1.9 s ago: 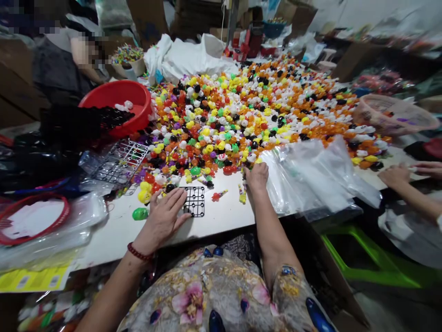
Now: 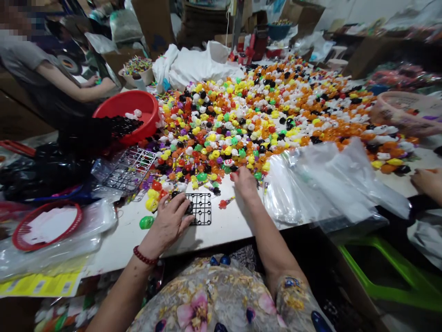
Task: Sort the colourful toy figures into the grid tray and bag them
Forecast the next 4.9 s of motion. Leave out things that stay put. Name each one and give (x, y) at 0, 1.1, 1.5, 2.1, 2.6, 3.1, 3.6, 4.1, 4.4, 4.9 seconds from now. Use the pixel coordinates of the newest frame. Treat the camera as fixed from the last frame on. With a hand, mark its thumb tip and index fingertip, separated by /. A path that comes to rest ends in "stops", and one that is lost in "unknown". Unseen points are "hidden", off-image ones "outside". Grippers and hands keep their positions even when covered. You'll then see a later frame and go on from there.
black plastic grid tray: (192, 208) (192, 209) (192, 211) (192, 210) (190, 209) (190, 209) (189, 208) (183, 220) (180, 222) (180, 225)
yellow toy figure: hidden (203, 185) (190, 191) (190, 194) (185, 197) (185, 197) (185, 197) (185, 197) (185, 197) hidden
black and white toy figure: (253, 185) (253, 185) (253, 185) (253, 185) (250, 185) (245, 186) (207, 189) (203, 192) (200, 194) (192, 200)
left hand: (190, 214)/(192, 203) (192, 217)/(192, 200) (189, 217)/(193, 200) (191, 226)/(194, 205) (208, 243)/(209, 234) (212, 243)/(215, 235) (207, 240)/(207, 220) (191, 253)/(196, 235) (176, 268)/(188, 257) (186, 223)/(188, 207)
right hand: (229, 174)/(229, 174) (192, 198)/(194, 199) (193, 203)/(189, 200) (204, 203)/(200, 194) (248, 194)/(251, 189) (248, 198)/(249, 195) (203, 201)/(206, 199) unknown

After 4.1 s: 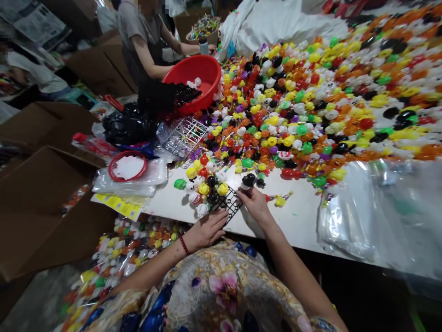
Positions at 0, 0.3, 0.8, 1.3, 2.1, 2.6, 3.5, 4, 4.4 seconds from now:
black and white toy figure: (251, 182) (248, 183) (236, 186) (278, 185) (357, 200) (309, 179) (305, 164) (292, 174) (245, 178)
left hand: (221, 232)/(229, 219) (211, 242)/(223, 238) (227, 206)/(232, 192) (226, 205)/(229, 194) (224, 201)/(230, 192) (226, 201)/(232, 191) (226, 201)/(233, 191) (224, 194)/(230, 189) (223, 193)/(228, 188)

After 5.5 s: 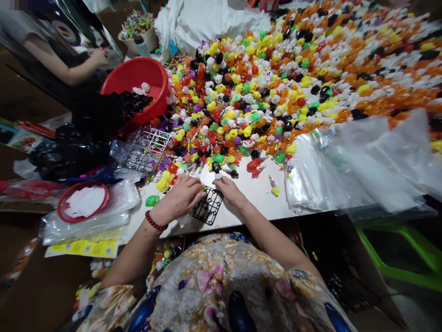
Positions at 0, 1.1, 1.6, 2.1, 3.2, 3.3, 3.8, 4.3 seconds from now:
black plastic grid tray: (200, 203) (199, 203) (199, 203) (198, 206) (202, 188) stops
left hand: (205, 194)/(205, 192) (205, 194)/(206, 187) (205, 194)/(209, 181) (198, 193)/(206, 178) (198, 202)/(200, 202) (200, 199)/(202, 198) stops
right hand: (211, 179)/(215, 184) (208, 188)/(203, 185) (207, 189)/(203, 189) (207, 190)/(201, 187) (262, 195)/(255, 189) (283, 178)/(281, 174) (285, 165)/(290, 163) unknown

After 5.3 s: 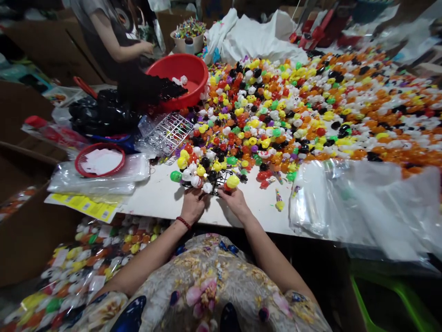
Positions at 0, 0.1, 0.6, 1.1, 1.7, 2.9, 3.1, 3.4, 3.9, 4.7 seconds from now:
yellow round-headed toy figure: (233, 182) (227, 183) (217, 190) stops
red toy figure: (263, 175) (263, 175) (263, 175) (263, 176) (240, 178) (221, 177) stops
orange pumpkin toy figure: hidden hidden hidden hidden hidden hidden (274, 170) (263, 170) (231, 174) hidden
left hand: (206, 193)/(209, 190) (206, 193)/(209, 190) (206, 194)/(208, 193) (207, 194)/(207, 193) (217, 200)/(214, 198) (213, 196)/(217, 192) (216, 195)/(214, 191) (214, 203)/(216, 199) (228, 188)/(234, 176) (224, 188)/(232, 172)
right hand: (217, 190)/(219, 189) (216, 190)/(217, 189) (218, 195)/(215, 196) (267, 180)/(261, 174) (236, 188)/(237, 185) (243, 180)/(241, 174) (276, 177)/(271, 176) (265, 179)/(262, 178) (237, 183)/(233, 180) unknown

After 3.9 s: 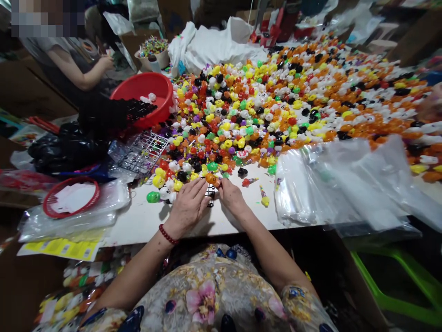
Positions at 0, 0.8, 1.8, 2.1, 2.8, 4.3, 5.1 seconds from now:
orange pumpkin toy figure: (213, 180) hidden hidden hidden hidden (201, 176) (201, 176)
purple toy figure: hidden hidden hidden (257, 157) (214, 168) hidden hidden
left hand: (207, 197)/(212, 183) (203, 197)/(208, 180) (210, 190)/(212, 177) (210, 189)/(211, 176) (205, 186)/(206, 172) (208, 222)/(214, 214) (207, 219)/(213, 209)

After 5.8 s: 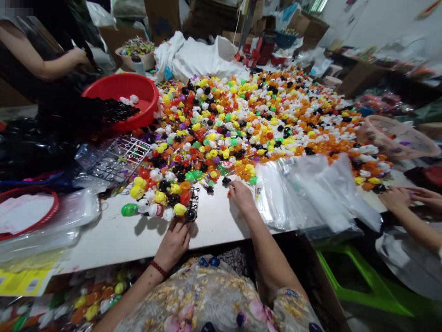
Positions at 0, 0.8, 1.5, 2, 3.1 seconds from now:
orange pumpkin toy figure: hidden (207, 191) (192, 203) stops
right hand: (228, 188)/(225, 188) (197, 201)/(196, 199) (192, 208)/(187, 207) (230, 173)/(226, 173) (196, 198)/(192, 195)

